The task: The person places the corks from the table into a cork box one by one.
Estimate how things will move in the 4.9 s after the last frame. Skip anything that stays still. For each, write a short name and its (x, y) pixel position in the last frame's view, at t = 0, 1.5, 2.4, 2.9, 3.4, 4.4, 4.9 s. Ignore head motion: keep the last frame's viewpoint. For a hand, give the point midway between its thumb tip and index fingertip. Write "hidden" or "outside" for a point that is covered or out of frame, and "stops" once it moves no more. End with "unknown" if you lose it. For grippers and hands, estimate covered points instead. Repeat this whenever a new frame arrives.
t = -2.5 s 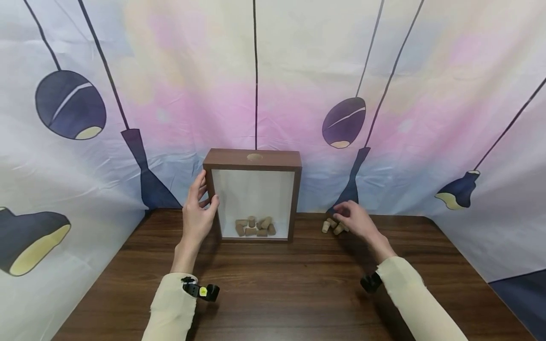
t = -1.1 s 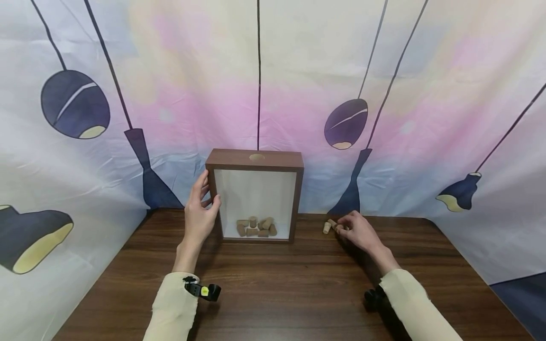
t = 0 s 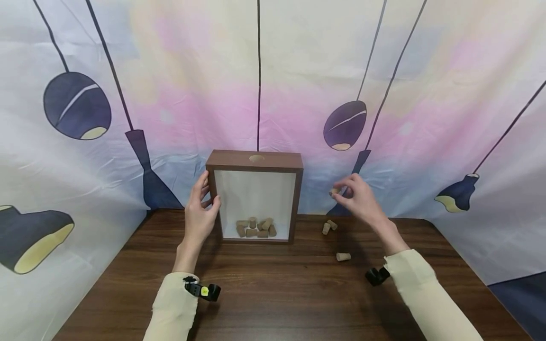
tan cork: (334, 191) (265, 150) (257, 154) (257, 156) (257, 156) hidden hidden
right hand: (327, 192) (255, 153) (244, 156) (244, 159) (245, 155) (301, 158) (327, 183)

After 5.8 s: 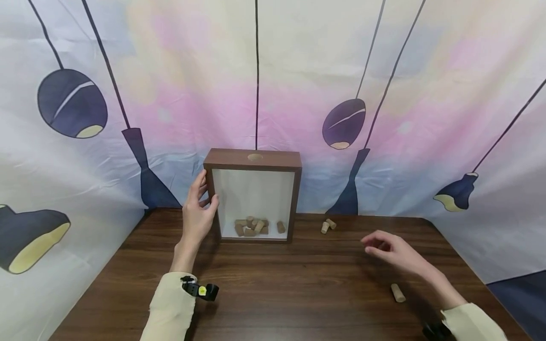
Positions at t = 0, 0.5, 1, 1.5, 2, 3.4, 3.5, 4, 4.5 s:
tan cork: (398, 293) (398, 293) (397, 293) (383, 281) (370, 258) (329, 197) (323, 193) (300, 171) (269, 156)
right hand: (359, 246) (376, 276) (387, 294) (372, 282) (360, 259) (319, 199) (315, 195) (291, 173) (258, 157)

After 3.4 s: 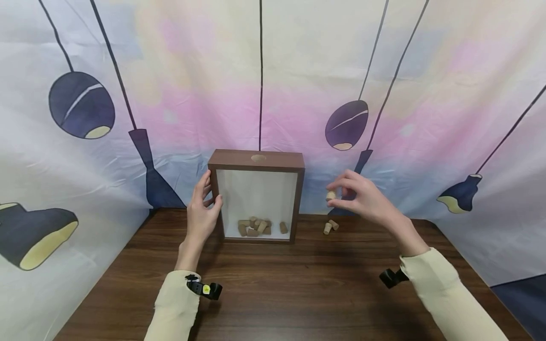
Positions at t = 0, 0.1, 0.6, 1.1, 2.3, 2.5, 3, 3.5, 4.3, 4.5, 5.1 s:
tan cork: (331, 197) (326, 193) (302, 172) (272, 156) (268, 205) hidden hidden hidden hidden hidden hidden
right hand: (321, 200) (318, 195) (293, 173) (262, 157) (253, 150) (267, 147) (300, 163) (313, 192) (318, 222) (318, 224) (321, 228)

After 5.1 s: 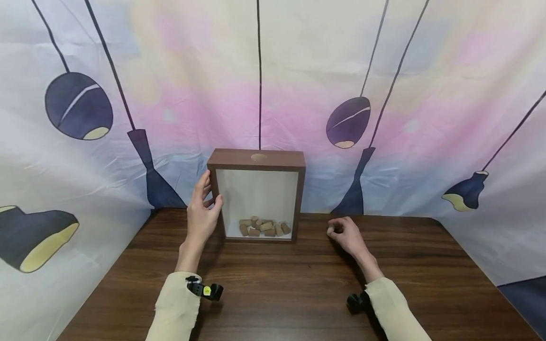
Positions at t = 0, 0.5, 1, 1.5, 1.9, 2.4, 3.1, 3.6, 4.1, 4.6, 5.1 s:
tan cork: (330, 230) (330, 223) (329, 214) (326, 207) (324, 196) (320, 174) (290, 150) (263, 154) (259, 157) hidden hidden
right hand: (323, 227) (325, 220) (322, 213) (320, 207) (318, 197) (314, 175) (283, 151) (256, 154) (250, 154) (294, 149) (311, 182)

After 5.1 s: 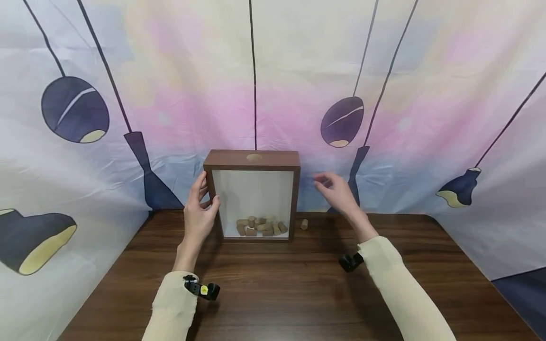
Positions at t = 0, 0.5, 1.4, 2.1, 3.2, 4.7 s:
tan cork: (305, 224) (305, 224) (304, 226) (308, 200) (288, 153) (272, 213)
right hand: (306, 182) (306, 214) (298, 225) (303, 200) (283, 155) (260, 152)

